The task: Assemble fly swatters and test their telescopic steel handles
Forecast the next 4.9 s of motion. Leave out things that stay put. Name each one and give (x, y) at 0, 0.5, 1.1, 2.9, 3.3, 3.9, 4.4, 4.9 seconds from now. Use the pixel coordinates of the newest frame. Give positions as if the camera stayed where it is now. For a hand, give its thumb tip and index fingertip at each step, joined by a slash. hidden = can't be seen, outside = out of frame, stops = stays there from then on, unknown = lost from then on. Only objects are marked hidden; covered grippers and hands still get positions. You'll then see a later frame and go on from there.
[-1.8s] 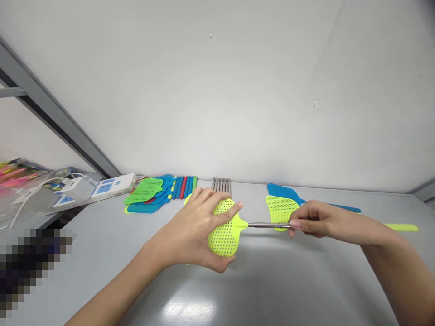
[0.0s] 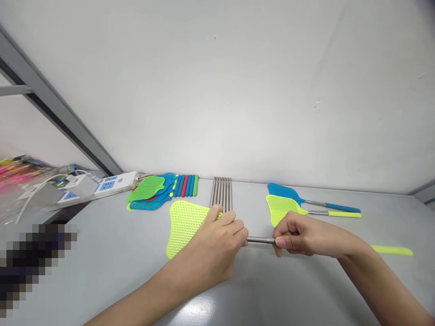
neon yellow fly swatter with telescopic steel handle: (268, 241) (263, 247) (258, 256) (280, 239) (280, 240) (276, 241) (283, 239) (269, 236)
left hand: (233, 241)/(234, 251) (241, 247)/(240, 259) (242, 260)/(248, 267) (230, 242)/(220, 255) (235, 243)/(226, 256) (241, 245)/(231, 256) (244, 246)/(231, 253) (230, 234)/(227, 250)
right hand: (278, 246)/(285, 262) (270, 252)/(275, 267) (262, 259)/(266, 275) (309, 247)/(338, 253) (303, 247)/(316, 263) (292, 246)/(302, 261) (301, 245)/(329, 247) (279, 239)/(290, 252)

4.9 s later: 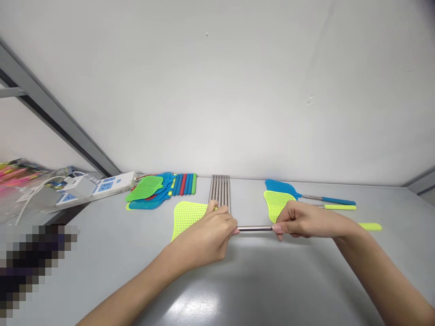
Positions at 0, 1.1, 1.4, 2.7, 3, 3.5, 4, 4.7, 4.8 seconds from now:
neon yellow fly swatter with telescopic steel handle: (265, 229) (246, 217) (235, 208) (243, 223) (246, 222) (243, 220) (237, 215) (240, 219) (239, 223)
left hand: (228, 229)/(225, 244) (227, 218)/(217, 228) (214, 206)/(205, 219) (246, 230)/(232, 233) (244, 229)/(242, 225) (242, 224)/(239, 226) (234, 217)/(228, 225) (231, 220)/(221, 235) (232, 222)/(221, 236)
right hand: (274, 232)/(285, 244) (290, 222)/(299, 230) (300, 219)/(305, 225) (277, 225)/(280, 238) (281, 224)/(284, 237) (286, 222)/(292, 235) (293, 219)/(290, 230) (297, 225)/(317, 241) (296, 226)/(320, 240)

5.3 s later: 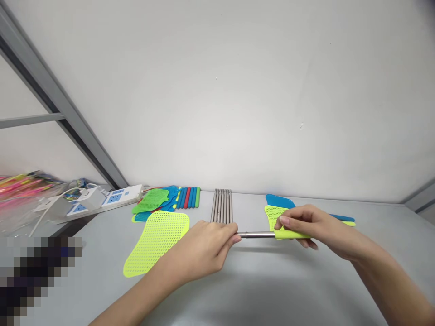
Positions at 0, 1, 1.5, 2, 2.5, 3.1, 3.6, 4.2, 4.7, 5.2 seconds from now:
neon yellow fly swatter with telescopic steel handle: (242, 235) (244, 240) (266, 217) (269, 210) (272, 217) (270, 220) (273, 219) (264, 218) (258, 221) (257, 221)
left hand: (236, 238)/(226, 249) (242, 247)/(230, 252) (220, 214)/(222, 187) (214, 198)/(199, 175) (220, 201)/(205, 187) (220, 203)/(202, 186) (221, 202)/(204, 183) (216, 197)/(203, 182) (214, 197)/(201, 182) (217, 197)/(204, 181)
right hand: (283, 225)/(287, 244) (280, 242)/(298, 261) unknown

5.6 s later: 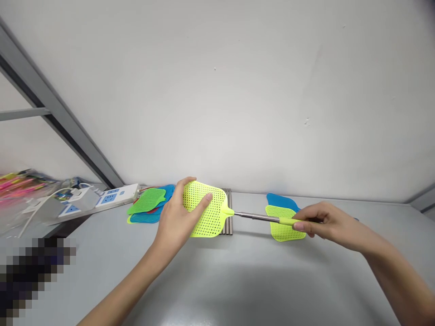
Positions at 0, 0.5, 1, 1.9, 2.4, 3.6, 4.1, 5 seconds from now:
neon yellow fly swatter with telescopic steel handle: (253, 216) (252, 217) (252, 223) (252, 224) (253, 229) (264, 235) (269, 251) (275, 252)
left hand: (209, 195)/(197, 181) (210, 197)/(196, 183) (214, 199)/(199, 182) (215, 201)/(202, 185) (217, 204)/(205, 188) (227, 210)/(216, 195) (230, 222)/(217, 200) (231, 220)/(229, 203)
right hand: (294, 225)/(305, 238) (289, 223)/(302, 237) (287, 226)/(303, 244) (274, 232)/(285, 243) (278, 234)/(283, 252) (271, 239)/(274, 253) (277, 256)/(287, 273) (272, 247)/(275, 262)

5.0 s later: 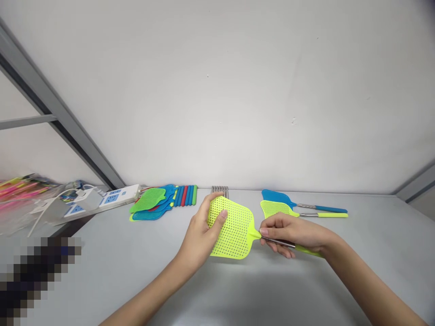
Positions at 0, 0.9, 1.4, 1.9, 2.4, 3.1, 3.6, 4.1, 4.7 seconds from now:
neon yellow fly swatter with telescopic steel handle: (264, 236) (265, 231) (266, 235) (267, 239) (266, 229) (271, 241) (264, 235) (261, 233) (259, 232)
left hand: (225, 210)/(223, 196) (223, 209)/(219, 193) (225, 214)/(220, 201) (226, 217)/(222, 203) (221, 207)/(215, 191) (203, 228)/(191, 212) (207, 229)/(198, 217) (211, 232)/(198, 215) (213, 242)/(224, 239)
right hand: (261, 232)/(265, 247) (273, 233)/(266, 237) (271, 236)/(268, 249) (270, 239)/(270, 255) (273, 229)/(271, 238) (325, 230)/(324, 243) (302, 223)/(306, 244) (298, 225)/(294, 239) (298, 224)/(293, 225)

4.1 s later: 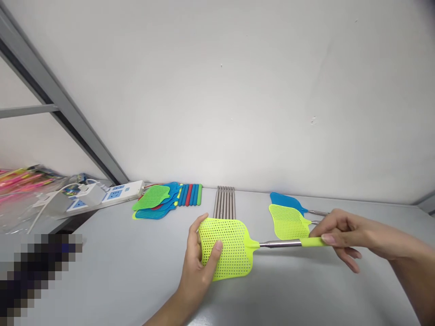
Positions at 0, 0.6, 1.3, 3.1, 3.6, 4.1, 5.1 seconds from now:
neon yellow fly swatter with telescopic steel handle: (275, 244) (273, 243) (265, 244) (322, 225) (314, 212) stops
left hand: (221, 240)/(205, 219) (221, 251)/(234, 248) (218, 251)/(228, 244) (229, 240)/(233, 238) (229, 239)/(233, 238) (229, 240)/(232, 238) (223, 247)/(232, 239)
right hand: (321, 240)/(314, 254) (319, 238)/(311, 238) (306, 235)/(319, 252) (346, 229)/(353, 241) (348, 218)/(336, 218) (348, 212)/(329, 206) (253, 228)/(245, 223)

